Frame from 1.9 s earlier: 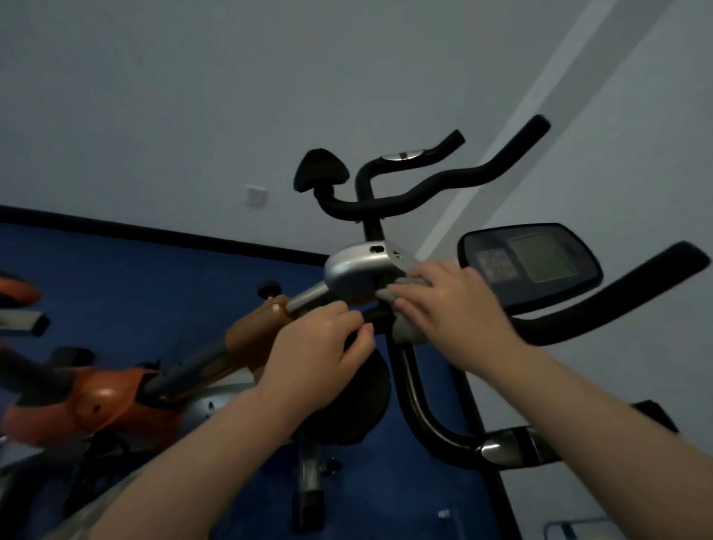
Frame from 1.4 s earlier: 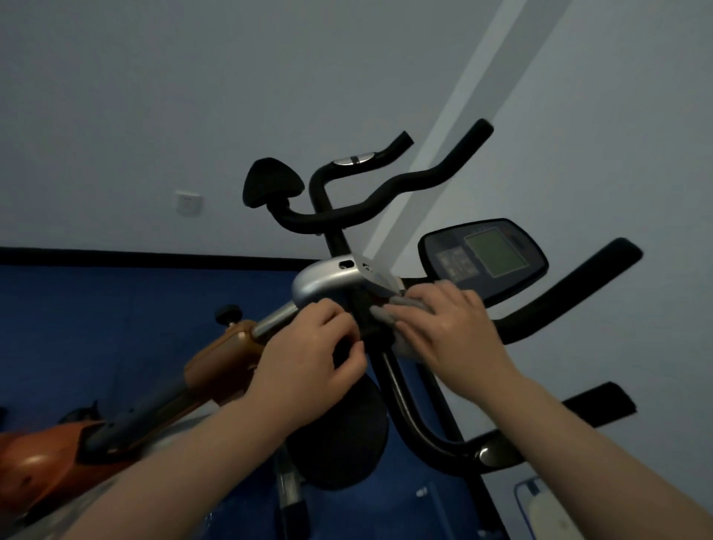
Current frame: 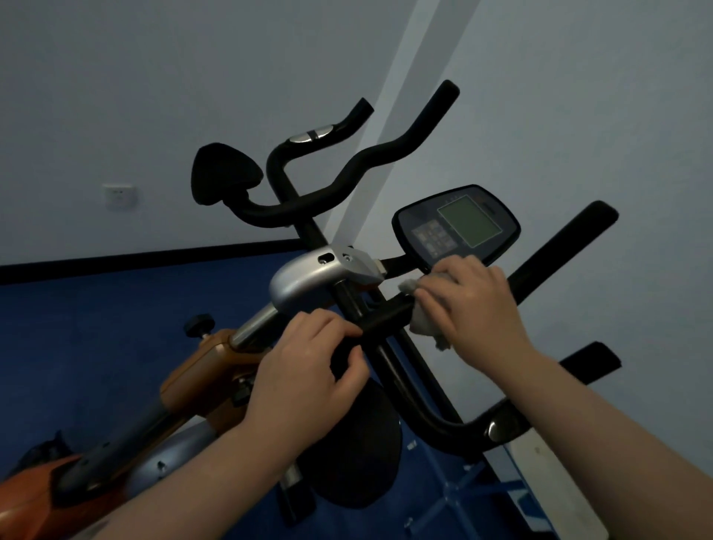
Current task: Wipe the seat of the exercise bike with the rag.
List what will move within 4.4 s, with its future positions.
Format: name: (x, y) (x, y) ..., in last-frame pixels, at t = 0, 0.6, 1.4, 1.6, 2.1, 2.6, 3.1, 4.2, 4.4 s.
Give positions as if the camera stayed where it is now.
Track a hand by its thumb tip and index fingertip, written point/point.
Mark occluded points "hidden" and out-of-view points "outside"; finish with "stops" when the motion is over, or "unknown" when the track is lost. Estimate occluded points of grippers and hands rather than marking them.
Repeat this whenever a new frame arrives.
gray rag: (428, 306) (443, 306) (466, 298) (471, 308) (483, 285) (513, 295) (515, 274) (582, 240) (592, 242)
left hand: (359, 348)/(361, 338) (366, 349)/(370, 331) (415, 299)/(423, 297) (409, 298)/(420, 297) (421, 293)/(429, 291) (438, 288)/(443, 291) (481, 280)/(491, 287) (544, 235)/(563, 241) (568, 222)/(573, 227)
right hand: (424, 283)/(423, 285) (441, 304)/(433, 285) (467, 284)/(459, 284) (471, 299)/(466, 292) (472, 282)/(464, 274) (507, 279)/(493, 275) (519, 280)/(506, 270) (603, 223)/(583, 217) (615, 217)/(600, 211)

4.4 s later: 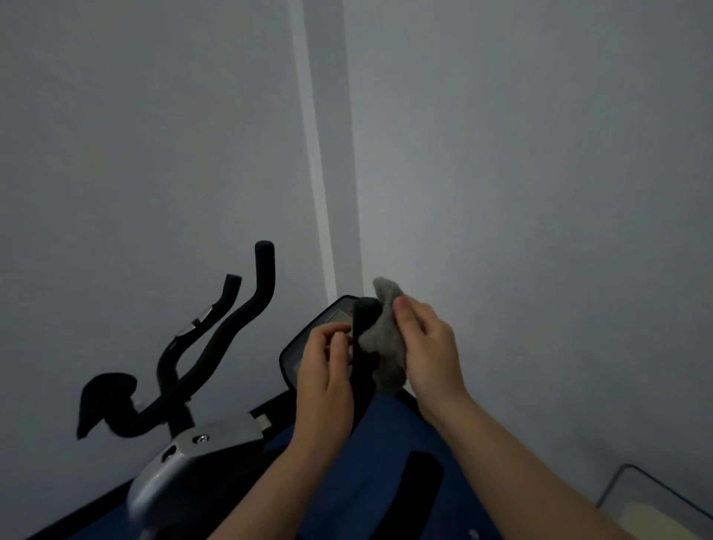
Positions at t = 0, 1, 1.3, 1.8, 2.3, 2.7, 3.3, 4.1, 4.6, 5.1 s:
gray rag: (385, 334) (393, 344) (388, 350) (382, 339) (389, 348) (388, 331) (389, 324) (389, 320) (386, 374) (389, 323)
left hand: (339, 332)/(358, 329) (354, 345)/(366, 339) (362, 343)/(363, 336) (363, 345)/(369, 357) (359, 347)/(367, 367) (353, 347)/(368, 369) (347, 356)/(368, 355) (344, 355)/(369, 353) (324, 359)/(352, 371) (336, 358)/(354, 371)
right hand: (393, 301)/(377, 302) (386, 327)/(380, 318) (386, 332)/(373, 331) (381, 330)/(361, 327) (388, 328)/(368, 333) (382, 313)/(372, 315) (383, 303)/(369, 292) (391, 303)/(382, 302) (381, 361)/(382, 380) (385, 312)/(388, 325)

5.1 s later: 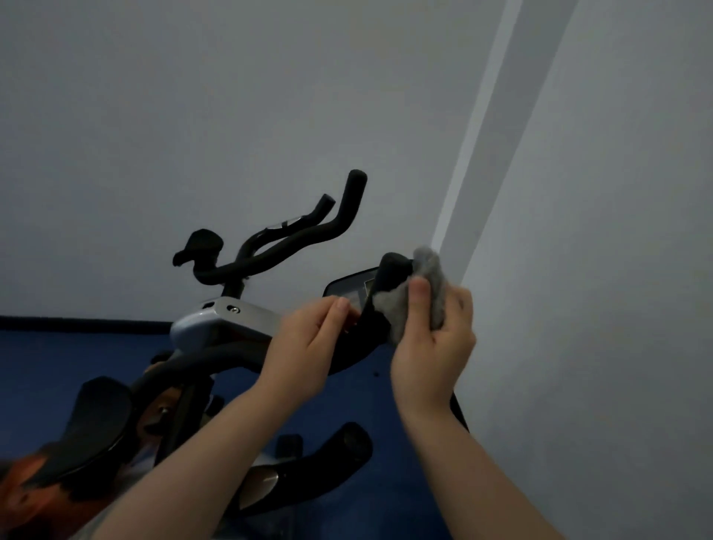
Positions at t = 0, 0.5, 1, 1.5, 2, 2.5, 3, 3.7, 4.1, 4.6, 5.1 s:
gray rag: (412, 293) (382, 349) (392, 361) (351, 327) (370, 334) (393, 325) (340, 361) (302, 341) (250, 350) (235, 337) (190, 355)
left hand: (345, 298)/(362, 323) (339, 314)/(360, 322) (333, 329)/(358, 327) (306, 332)/(330, 338) (270, 334)/(291, 346) (262, 336)/(281, 346) (249, 334)/(267, 344) (224, 339)/(238, 342) (190, 335)/(210, 330) (156, 344)/(166, 345) (128, 354)/(153, 358)
right hand: (415, 280)/(409, 294) (383, 331)/(372, 343) (403, 339)/(388, 355) (381, 299)/(367, 293) (384, 325)/(404, 327) (399, 320)/(433, 322) (347, 357)/(371, 359) (300, 332)/(329, 312) (239, 335)/(259, 332) (228, 318)/(239, 316) (179, 345)/(192, 340)

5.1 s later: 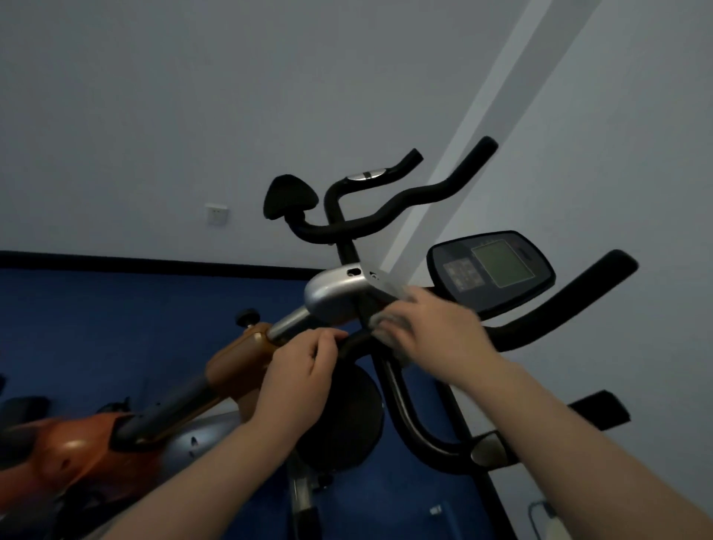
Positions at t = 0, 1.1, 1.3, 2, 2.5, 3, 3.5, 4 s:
gray rag: (388, 330) (366, 308) (380, 320) (369, 315) (383, 316) (386, 318) (401, 291) (347, 279)
left hand: (326, 330)/(353, 333) (343, 333)/(354, 331) stops
right hand: (380, 320)/(374, 313) (353, 294)/(372, 295) (360, 309)/(376, 310) (357, 292)/(375, 290) (363, 302)/(386, 303) (366, 309)/(380, 300) (390, 263)/(410, 258) (327, 271)/(328, 264)

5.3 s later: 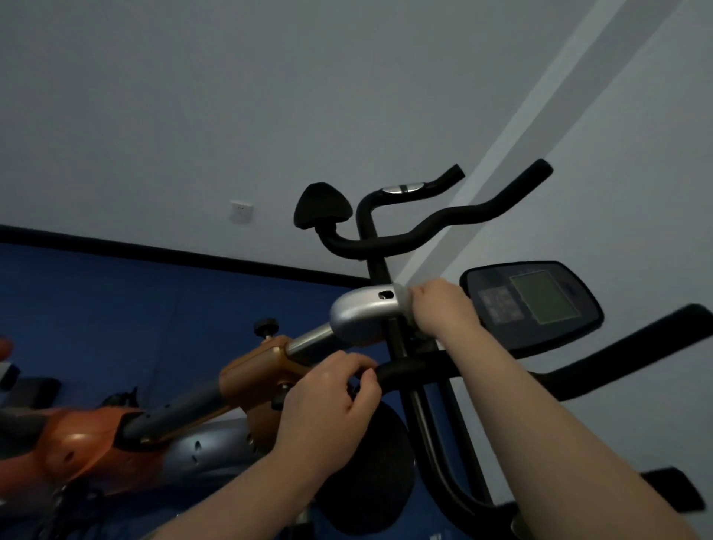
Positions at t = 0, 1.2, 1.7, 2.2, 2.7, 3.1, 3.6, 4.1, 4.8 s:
gray rag: (410, 308) (409, 310) (464, 449) (429, 430) (425, 418) (529, 498) (566, 509) (594, 492) (668, 470)
left hand: (373, 369)/(386, 365) (373, 369)/(384, 368) (372, 373)/(384, 373) (373, 372)/(384, 372) (372, 374)/(384, 371) (403, 398)/(425, 395) (479, 450)/(503, 465) (511, 471)/(531, 495) (520, 491)/(508, 499)
right hand: (415, 293)/(412, 302) (407, 299)/(397, 291) (461, 403)/(460, 420) (420, 416)/(419, 399) (411, 388)/(412, 410) (508, 503)/(503, 482) (529, 521)/(520, 482) (585, 500)/(574, 477) (698, 460)/(676, 447)

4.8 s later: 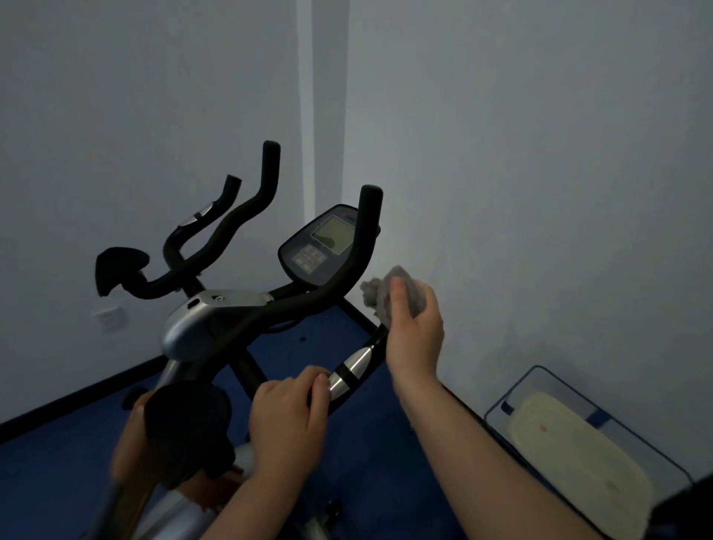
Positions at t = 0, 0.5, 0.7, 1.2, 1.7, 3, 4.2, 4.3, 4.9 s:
gray rag: (393, 296) (395, 312) (389, 304) (403, 301) (386, 325) (388, 304) (393, 310) (418, 304) (437, 306)
left hand: (317, 373)/(327, 385) (319, 374)/(328, 393) (305, 422)/(310, 410) (299, 432)/(311, 409) (313, 390)/(314, 405) (305, 422)/(311, 407) (319, 377)/(314, 408) (316, 382)/(314, 407) (379, 324)/(391, 306)
right hand: (397, 279)/(394, 280) (402, 309)/(411, 287) (393, 288)/(389, 287) (423, 291)/(407, 283) (382, 319)/(412, 301) (380, 278)/(379, 288) (387, 295)/(402, 266) (378, 301)/(368, 288) (431, 268)/(419, 254)

